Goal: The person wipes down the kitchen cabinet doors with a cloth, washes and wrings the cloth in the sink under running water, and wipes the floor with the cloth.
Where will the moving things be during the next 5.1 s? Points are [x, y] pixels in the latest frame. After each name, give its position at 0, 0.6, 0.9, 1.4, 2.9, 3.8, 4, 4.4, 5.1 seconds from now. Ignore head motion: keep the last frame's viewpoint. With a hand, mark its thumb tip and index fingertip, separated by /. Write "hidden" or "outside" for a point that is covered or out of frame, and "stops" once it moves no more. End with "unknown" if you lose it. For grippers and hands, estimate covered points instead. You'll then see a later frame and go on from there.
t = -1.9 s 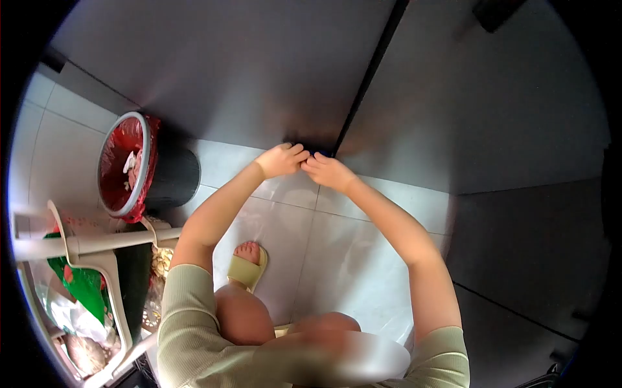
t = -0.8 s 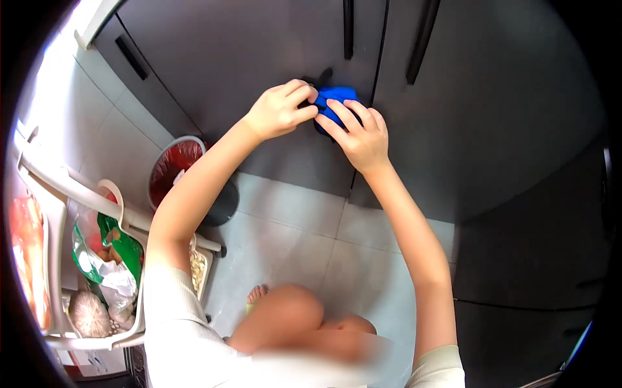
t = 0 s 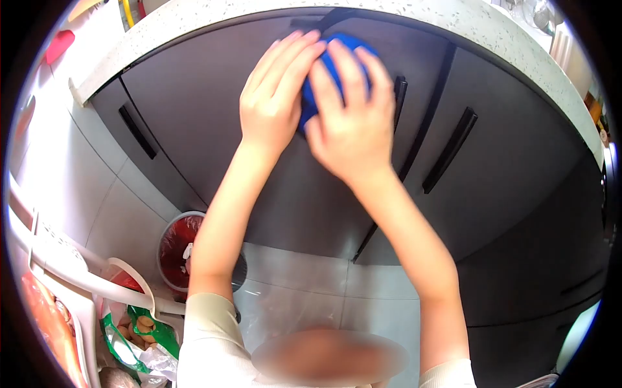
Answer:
blue and grey cloth: [326, 73] [294, 70] [291, 114] [256, 120] [179, 89] [191, 130] [162, 104] [164, 137] [200, 181]
left hand: [301, 71]/[316, 48] [271, 71]/[285, 43] [269, 111]/[278, 91] [237, 123]/[241, 99] [173, 95]/[167, 74] [203, 137]/[182, 123] [173, 106]/[150, 94] [182, 137]/[159, 132] [221, 176]/[197, 180]
right hand: [325, 98]/[315, 68] [299, 95]/[283, 64] [303, 126]/[283, 110] [264, 134]/[248, 122] [188, 96]/[173, 91] [199, 143]/[188, 136] [166, 112]/[158, 105] [172, 147]/[167, 143] [206, 190]/[198, 187]

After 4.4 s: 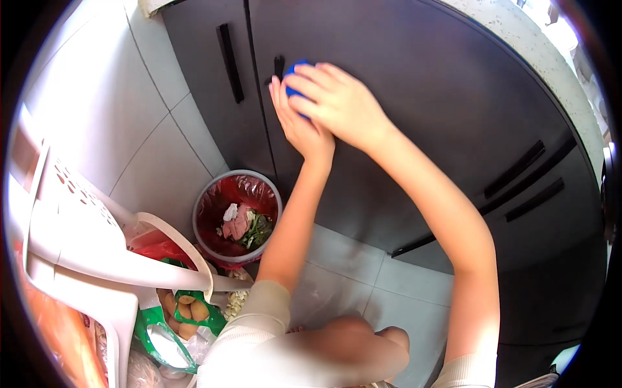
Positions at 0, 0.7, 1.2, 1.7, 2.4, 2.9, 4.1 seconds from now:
blue and grey cloth: [294, 82] [298, 145] [345, 172] [410, 166] [433, 200] [413, 201] [341, 187]
left hand: [323, 92]/[282, 74] [320, 146]/[289, 142] [363, 178]/[334, 169] [395, 177]/[400, 160] [420, 219]/[425, 199] [409, 221]/[402, 196] [324, 201]/[316, 175]
right hand: [305, 99]/[301, 91] [307, 158]/[300, 152] [352, 189]/[349, 186] [415, 188]/[414, 184] [424, 219]/[425, 208] [404, 218]/[404, 206] [334, 201]/[329, 190]

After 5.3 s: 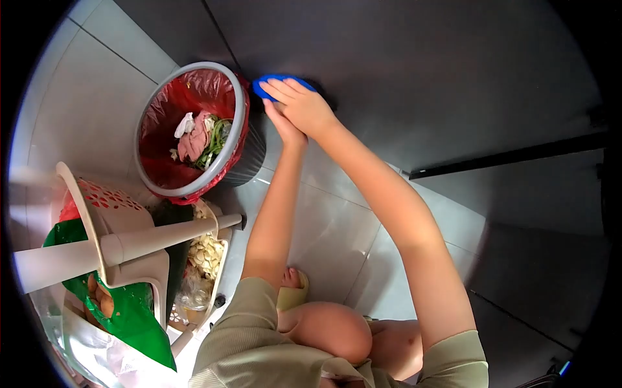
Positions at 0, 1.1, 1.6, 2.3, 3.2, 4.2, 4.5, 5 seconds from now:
blue and grey cloth: [282, 87] [413, 123] [384, 153] [404, 170] [342, 140] [327, 118] [393, 123] [514, 171]
left hand: [264, 102]/[281, 85] [381, 123]/[394, 110] [371, 146]/[374, 146] [397, 168]/[398, 168] [332, 141]/[329, 137] [318, 121]/[322, 113] [381, 120]/[388, 113] [509, 169]/[505, 148]
right hand: [285, 109]/[277, 99] [406, 139]/[397, 132] [383, 177]/[380, 158] [399, 178]/[416, 171] [344, 145]/[353, 142] [332, 138]/[343, 115] [390, 146]/[413, 119] [485, 176]/[528, 170]

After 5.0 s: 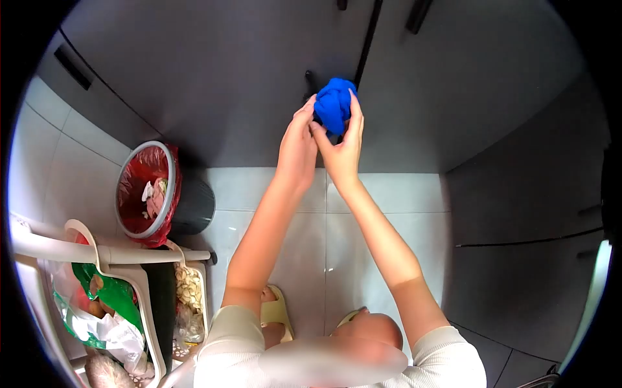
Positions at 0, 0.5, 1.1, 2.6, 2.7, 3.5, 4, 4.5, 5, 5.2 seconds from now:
blue and grey cloth: [333, 104] [443, 34] outside outside [426, 1] hidden hidden hidden hidden hidden
dark grey cabinet door with black handle: [224, 58] [224, 58] [208, 18] [181, 64] [174, 67] [140, 91] hidden [21, 194] [28, 209] [28, 209]
left hand: [308, 105]/[319, 95] outside outside [283, 63]/[240, 105] [274, 74]/[233, 118] [204, 197]/[178, 212] unknown
right hand: [314, 124]/[348, 94] [415, 33]/[469, 30] outside outside outside unknown

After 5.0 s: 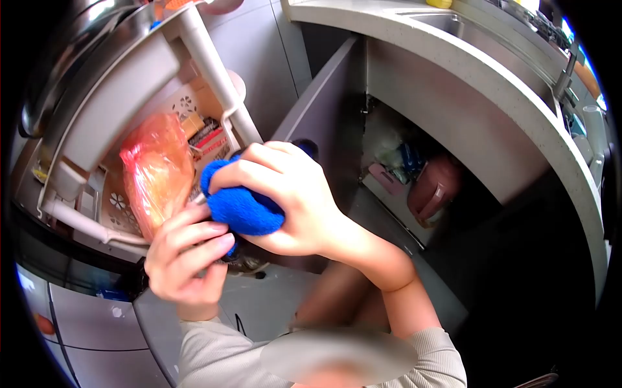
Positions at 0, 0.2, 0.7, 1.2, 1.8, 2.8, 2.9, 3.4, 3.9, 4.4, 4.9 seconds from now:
blue and grey cloth: [238, 204] [254, 177] [278, 161] [323, 96] [355, 61] [270, 157] [249, 184] [243, 197] [279, 194] [273, 165] [292, 126]
dark grey cabinet door with black handle: [326, 136] [326, 136] [326, 136] [326, 136] [326, 136] [326, 136] [326, 136] [326, 136] [300, 169] [311, 164] [311, 163]
left hand: [222, 249]/[221, 235] [219, 220]/[223, 206] [245, 186]/[230, 190] [295, 108]/[299, 105] [330, 59]/[339, 55] [228, 176]/[248, 162] [206, 212]/[220, 194] [225, 239]/[227, 232] [274, 231]/[284, 208] [271, 228]/[266, 201] [292, 189]/[282, 154]
right hand: [232, 217]/[221, 184] [245, 200]/[236, 146] [277, 202]/[267, 159] [318, 103]/[320, 82] [348, 57]/[352, 46] [270, 185]/[262, 146] [248, 220]/[234, 183] [251, 240]/[234, 218] [300, 209]/[295, 202] [272, 187]/[263, 152] [282, 140]/[285, 99]

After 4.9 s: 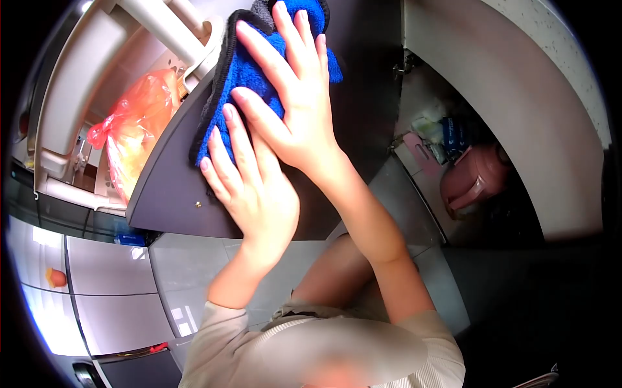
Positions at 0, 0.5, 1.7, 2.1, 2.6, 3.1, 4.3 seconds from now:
blue and grey cloth: [260, 82] [315, 69] [371, 61] [387, 34] [383, 89] [372, 106] [335, 191]
dark grey cabinet door with black handle: [306, 131] [287, 123] [272, 120] [267, 123] stops
left hand: [267, 168]/[249, 122] [309, 151]/[303, 104] [371, 118]/[366, 79] [392, 82]/[390, 50] [380, 136]/[378, 105] [362, 160]/[365, 125] [315, 231]/[324, 209]
right hand: [239, 106]/[237, 45] [304, 80]/[309, 36] [366, 62]/[375, 34] [379, 37]/[381, 28] [379, 90]/[390, 70] [366, 108]/[373, 86] [329, 192]/[341, 173]

